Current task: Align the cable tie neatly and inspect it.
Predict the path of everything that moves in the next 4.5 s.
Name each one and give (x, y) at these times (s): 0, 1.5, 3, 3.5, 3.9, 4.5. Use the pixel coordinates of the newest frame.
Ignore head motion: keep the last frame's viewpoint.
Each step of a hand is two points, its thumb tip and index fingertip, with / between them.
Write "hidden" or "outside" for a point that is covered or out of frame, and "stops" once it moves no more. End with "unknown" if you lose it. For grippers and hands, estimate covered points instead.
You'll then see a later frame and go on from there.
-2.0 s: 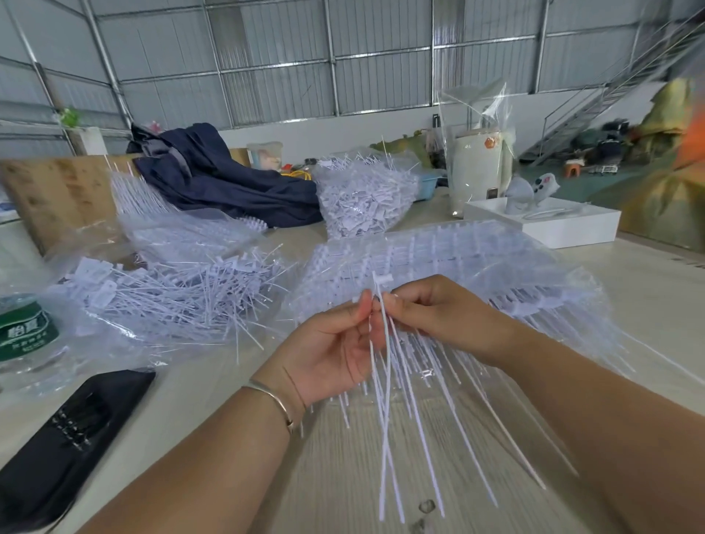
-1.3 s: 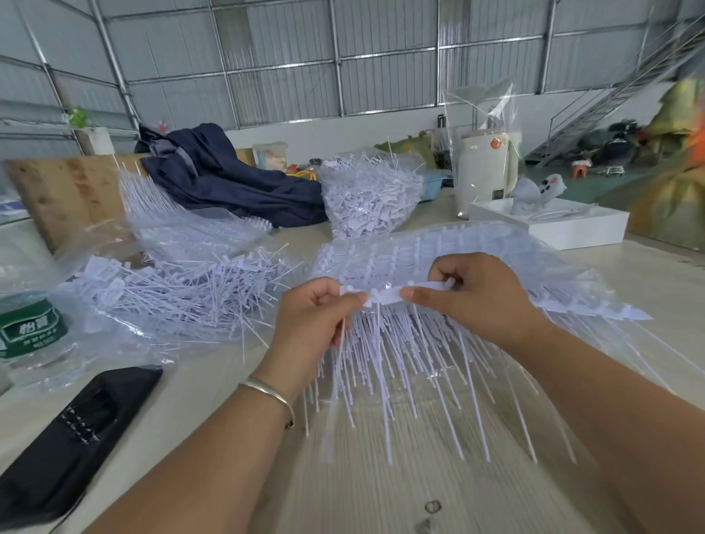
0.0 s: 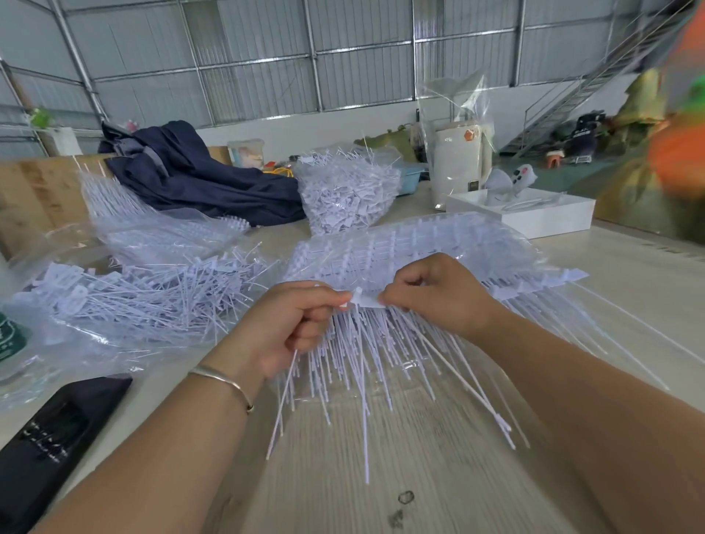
bunch of white tagged cable ties: (380, 319) (380, 318) (363, 308) (368, 318) (375, 320) (376, 339)
left hand: (352, 300)/(339, 307) (329, 260)/(356, 305) (346, 279)/(334, 293) (356, 297)/(339, 307) (373, 302)/(343, 316) (366, 343)/(341, 331)
right hand: (378, 291)/(409, 308) (379, 285)/(403, 294) (373, 263)/(405, 282) (370, 289)/(377, 293) (389, 288)/(385, 297) (383, 313)/(387, 318)

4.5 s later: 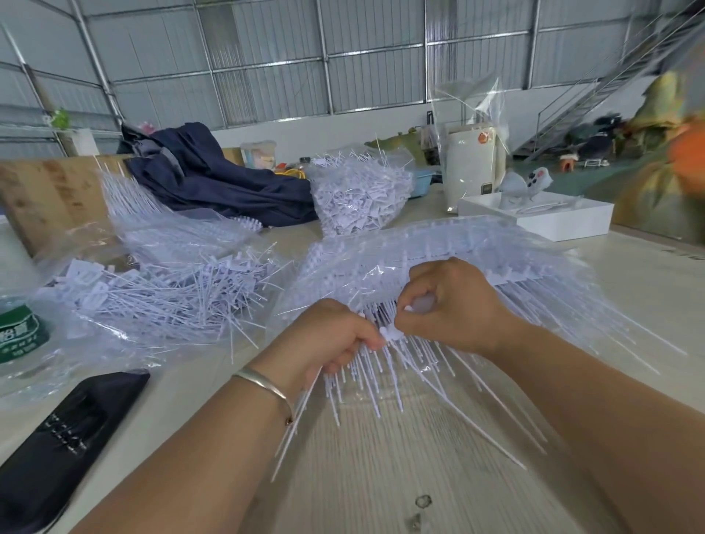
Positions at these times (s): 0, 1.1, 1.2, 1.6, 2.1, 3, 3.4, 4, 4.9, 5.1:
bunch of white tagged cable ties: (391, 341) (380, 319) (380, 319) (378, 310) (380, 305) (371, 306) (376, 316) (392, 339) (365, 310) (369, 318)
left hand: (381, 344)/(356, 332) (342, 260)/(356, 303) (358, 260)/(360, 296) (363, 284)/(330, 302) (352, 271)/(345, 301) (363, 280)/(363, 297) (374, 298)/(365, 300) (391, 349)/(376, 352) (348, 261)/(346, 302) (377, 280)/(371, 295)
right hand: (398, 314)/(403, 320) (415, 276)/(420, 293) (412, 279)/(415, 294) (402, 268)/(416, 287) (388, 276)/(399, 292) (389, 270)/(397, 275) (396, 284)/(391, 285) (400, 316)/(413, 324) (387, 278)/(407, 291) (397, 275)/(411, 291)

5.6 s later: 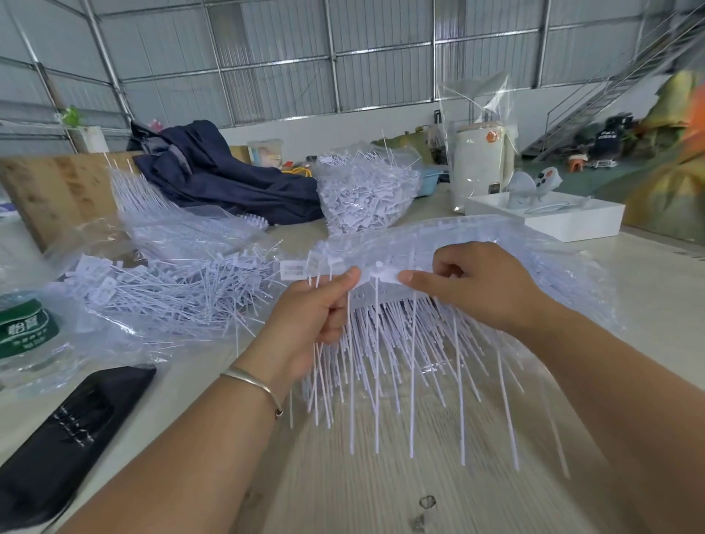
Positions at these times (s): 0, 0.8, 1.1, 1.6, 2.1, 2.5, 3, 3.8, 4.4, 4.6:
bunch of white tagged cable ties: (374, 303) (372, 301) (374, 306) (377, 314) (391, 323) (373, 308) (378, 321) (372, 303) (370, 293) (368, 304)
left hand: (363, 272)/(344, 291) (372, 266)/(358, 280) (363, 276)/(358, 293) (381, 291)/(374, 314) (348, 308)/(347, 314) (351, 292)/(349, 315) (392, 300)/(371, 315) (365, 278)/(346, 287) (366, 266)/(356, 287) (369, 286)/(354, 304)
right hand: (402, 270)/(455, 286) (385, 270)/(427, 294) (394, 269)/(423, 273) (406, 280)/(393, 295) (412, 299)/(419, 322) (423, 276)/(410, 284) (415, 283)/(396, 295) (391, 273)/(431, 295) (398, 249)/(417, 267) (388, 267)/(394, 268)

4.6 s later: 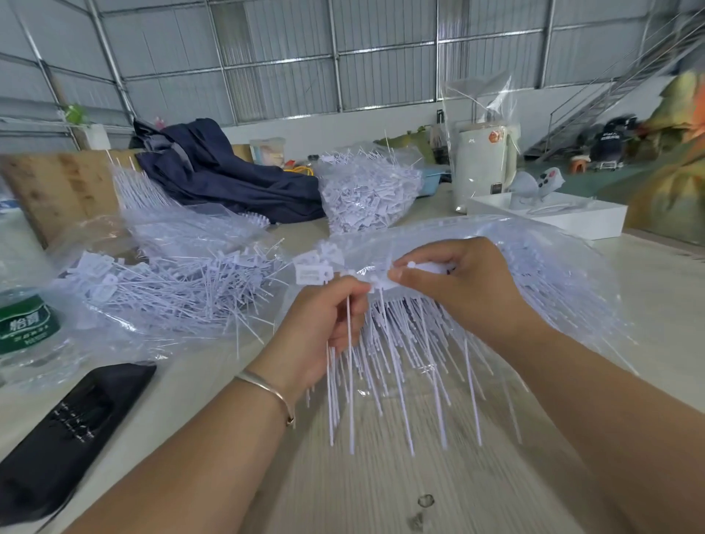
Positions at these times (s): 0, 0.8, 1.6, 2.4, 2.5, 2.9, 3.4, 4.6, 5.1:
bunch of white tagged cable ties: (369, 303) (379, 318) (372, 311) (383, 299) (375, 299) (368, 308) (370, 309) (370, 308) (382, 305)
left hand: (370, 284)/(355, 303) (383, 323)/(378, 330) (387, 277)/(378, 297) (402, 283)/(412, 279) (392, 274)/(390, 278) (372, 286)/(348, 316) (380, 299)/(369, 311) (375, 282)/(354, 290) (392, 268)/(399, 286)
right hand: (389, 266)/(395, 267) (412, 303)/(410, 302) (419, 267)/(419, 281) (389, 271)/(394, 303) (386, 265)/(417, 292) (403, 270)/(409, 273) (410, 281)/(405, 279) (407, 287)/(411, 285) (399, 283)/(394, 290)

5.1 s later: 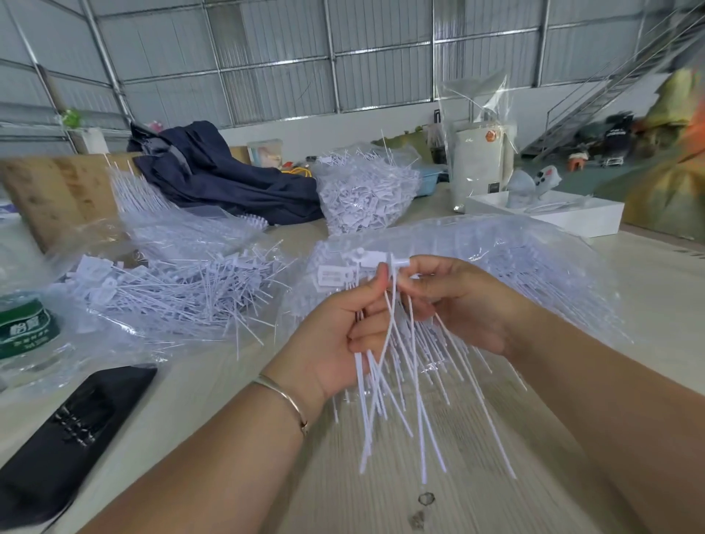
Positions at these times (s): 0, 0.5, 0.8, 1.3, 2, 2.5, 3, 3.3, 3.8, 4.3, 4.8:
bunch of white tagged cable ties: (380, 305) (374, 311) (391, 318) (363, 303) (357, 303) (364, 307) (359, 313) (365, 313) (346, 310) (344, 306) (356, 307)
left hand: (390, 268)/(396, 285) (391, 289)/(382, 306) (417, 343)/(409, 336) (375, 280)/(367, 305) (384, 281)/(357, 289) (395, 277)/(392, 288) (398, 297)/(391, 325) (410, 338)/(385, 348) (380, 269)/(369, 299) (379, 282)/(355, 289) (396, 275)/(382, 282)
right hand: (397, 283)/(392, 290) (412, 280)/(405, 279) (432, 313)/(436, 315) (424, 283)/(419, 283) (412, 284)/(418, 282) (401, 280)/(410, 275) (414, 277)/(397, 287) (440, 293)/(422, 304) (406, 285)/(411, 295) (418, 271)/(406, 266) (409, 274)/(395, 270)

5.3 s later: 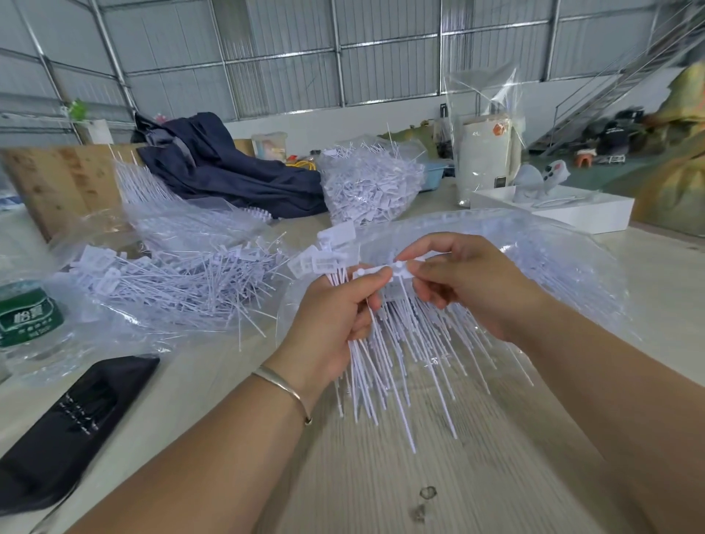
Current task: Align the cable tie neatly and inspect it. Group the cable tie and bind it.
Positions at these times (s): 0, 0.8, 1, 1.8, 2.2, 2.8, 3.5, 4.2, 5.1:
bunch of white tagged cable ties: (350, 299) (352, 302) (349, 301) (368, 305) (327, 288) (305, 259) (152, 272) hidden hidden
left hand: (390, 272)/(376, 285) (403, 305)/(377, 295) (388, 287)/(371, 295) (392, 265)/(407, 294) (334, 234)/(336, 276) (311, 221)/(337, 256) (208, 265)/(230, 276) (336, 292)/(348, 308) (341, 304)/(343, 285)
right hand: (407, 263)/(399, 264) (424, 280)/(410, 285) (425, 269)/(413, 260) (403, 268)/(414, 266) (354, 334)/(326, 339) (347, 293)/(345, 294) (184, 234)/(201, 207) (391, 300)/(409, 316) (431, 293)/(433, 276)

